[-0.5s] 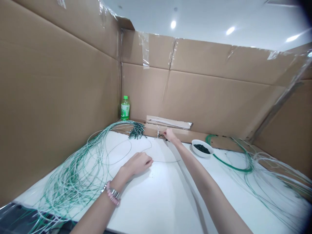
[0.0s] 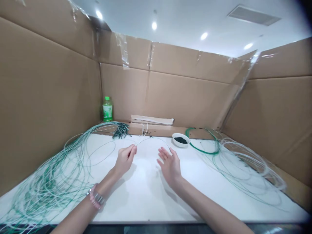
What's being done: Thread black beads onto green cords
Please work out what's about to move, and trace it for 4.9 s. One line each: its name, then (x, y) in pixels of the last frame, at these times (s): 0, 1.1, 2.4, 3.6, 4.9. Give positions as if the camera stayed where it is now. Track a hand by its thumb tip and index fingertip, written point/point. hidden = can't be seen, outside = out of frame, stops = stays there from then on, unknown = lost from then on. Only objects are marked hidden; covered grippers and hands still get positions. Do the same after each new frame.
thin green cord: (150, 137) (161, 194) (167, 199) (190, 163) (179, 153)
small black bead: hidden hidden hidden (179, 121) (176, 110)
left hand: (135, 147)/(134, 156) (169, 168)/(169, 166) (171, 167)/(169, 170) (179, 120)/(180, 122) (179, 108)/(178, 110)
right hand: (172, 146)/(162, 147) (172, 161)/(170, 175) (173, 168)/(171, 172) (198, 125)/(198, 129) (180, 117)/(182, 115)

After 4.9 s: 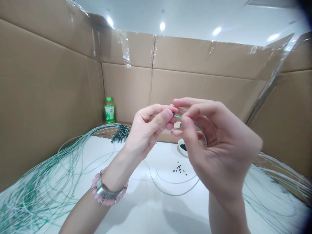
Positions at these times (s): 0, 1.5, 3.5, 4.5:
thin green cord: (173, 194) (168, 206) (185, 200) (178, 210)
right hand: (180, 125)/(182, 122) (183, 122)/(183, 124) (194, 118)/(195, 122) (184, 123)/(181, 126)

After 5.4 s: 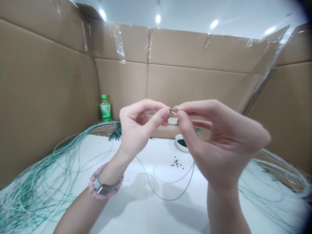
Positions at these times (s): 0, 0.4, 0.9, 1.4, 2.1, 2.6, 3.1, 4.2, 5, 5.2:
thin green cord: (168, 200) (169, 199) (171, 201) (170, 203) (172, 201) (173, 199) (175, 198) (185, 198) (178, 207) (178, 207)
small black bead: (170, 110) (172, 111) (172, 112) (173, 114) (190, 152) (191, 150) (196, 152) hidden hidden hidden
small black bead: hidden hidden hidden hidden hidden hidden hidden (168, 117) (172, 111) (174, 112)
left hand: (170, 110)/(172, 113) (172, 111)/(174, 114) (173, 112)/(174, 114) (171, 113)/(174, 117) (172, 112)/(173, 119) (176, 111)/(171, 119) (176, 136)/(171, 138) (170, 118)/(170, 122) (177, 111)/(175, 113) (178, 112)/(173, 113)
right hand: (179, 118)/(175, 118) (184, 117)/(179, 124) (185, 117)/(180, 124) (181, 118)/(178, 118) (180, 121)/(179, 122) (176, 123)/(172, 127) (179, 118)/(180, 126) (187, 112)/(188, 119) (179, 117)/(178, 121) (179, 117)/(178, 122)

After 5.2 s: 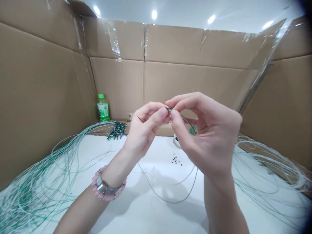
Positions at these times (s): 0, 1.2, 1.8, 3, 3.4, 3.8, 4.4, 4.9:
thin green cord: (172, 202) (169, 206) (179, 198) (183, 199) (173, 211) (175, 209) (178, 210) (176, 208)
small black bead: (168, 109) (175, 121) hidden hidden hidden hidden hidden hidden
small black bead: hidden hidden hidden (174, 124) (168, 114) (169, 115) (173, 121) (172, 117)
left hand: (172, 109)/(168, 110) (165, 109)/(165, 116) (169, 110)/(170, 116) (176, 125)/(174, 128) (168, 112)/(169, 115) (169, 114)/(170, 116) (174, 123)/(175, 122) (173, 114)/(175, 116)
right hand: (173, 114)/(171, 119) (175, 128)/(177, 129) (179, 116)/(178, 125) (189, 113)/(188, 119) (175, 117)/(174, 121) (174, 121)/(175, 125) (177, 125)/(177, 130) (179, 120)/(178, 125)

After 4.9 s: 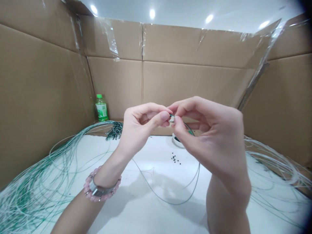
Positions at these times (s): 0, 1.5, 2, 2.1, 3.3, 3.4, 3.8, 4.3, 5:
thin green cord: (174, 204) (173, 200) (173, 201) (172, 198) (172, 209) (173, 209) (173, 202) (175, 204) (177, 194)
small black bead: hidden hidden hidden hidden (196, 162) (196, 161) (190, 157) (191, 160) (198, 156)
small black bead: hidden hidden hidden hidden (195, 159) (195, 158) (189, 155) (191, 157) (197, 154)
small black bead: hidden hidden hidden hidden (195, 155) (195, 155) (189, 152) (190, 155) (197, 152)
small black bead: (170, 116) (172, 114) (172, 114) (172, 114) (171, 115) (172, 117) (180, 131) (189, 148) (196, 146)
right hand: (176, 119)/(175, 124) (181, 120)/(179, 129) (177, 119)/(177, 124) (176, 119)/(176, 123) (176, 117)/(173, 125) (174, 118)/(172, 125) (175, 124)/(174, 130) (180, 121)/(177, 130) (176, 120)/(177, 130)

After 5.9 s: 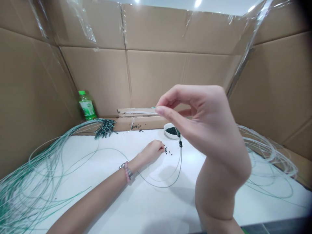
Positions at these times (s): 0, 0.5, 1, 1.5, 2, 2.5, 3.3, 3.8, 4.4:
thin green cord: (162, 187) (148, 190) (143, 197) (144, 197) (139, 201) (140, 202) (138, 201) (139, 195) (136, 196)
small black bead: (181, 146) hidden hidden hidden (166, 156) hidden hidden hidden hidden
small black bead: hidden (135, 97) (137, 101) (141, 105) (136, 105) (139, 104) (138, 101) (138, 102) (137, 100)
left hand: (169, 145)/(168, 146) (135, 94)/(137, 97) (137, 96)/(143, 99) (142, 107)/(142, 101) (140, 107)/(136, 102) (142, 107)/(137, 101) (143, 105)/(136, 99) (143, 107)/(136, 100) (140, 103)/(136, 97)
right hand: (161, 108)/(160, 117) (152, 103)/(148, 107) (149, 106)/(144, 108) (152, 113)/(147, 112) (151, 115)/(145, 117) (150, 111)/(146, 117) (149, 108)/(141, 113) (149, 108)/(144, 112) (144, 107)/(142, 112)

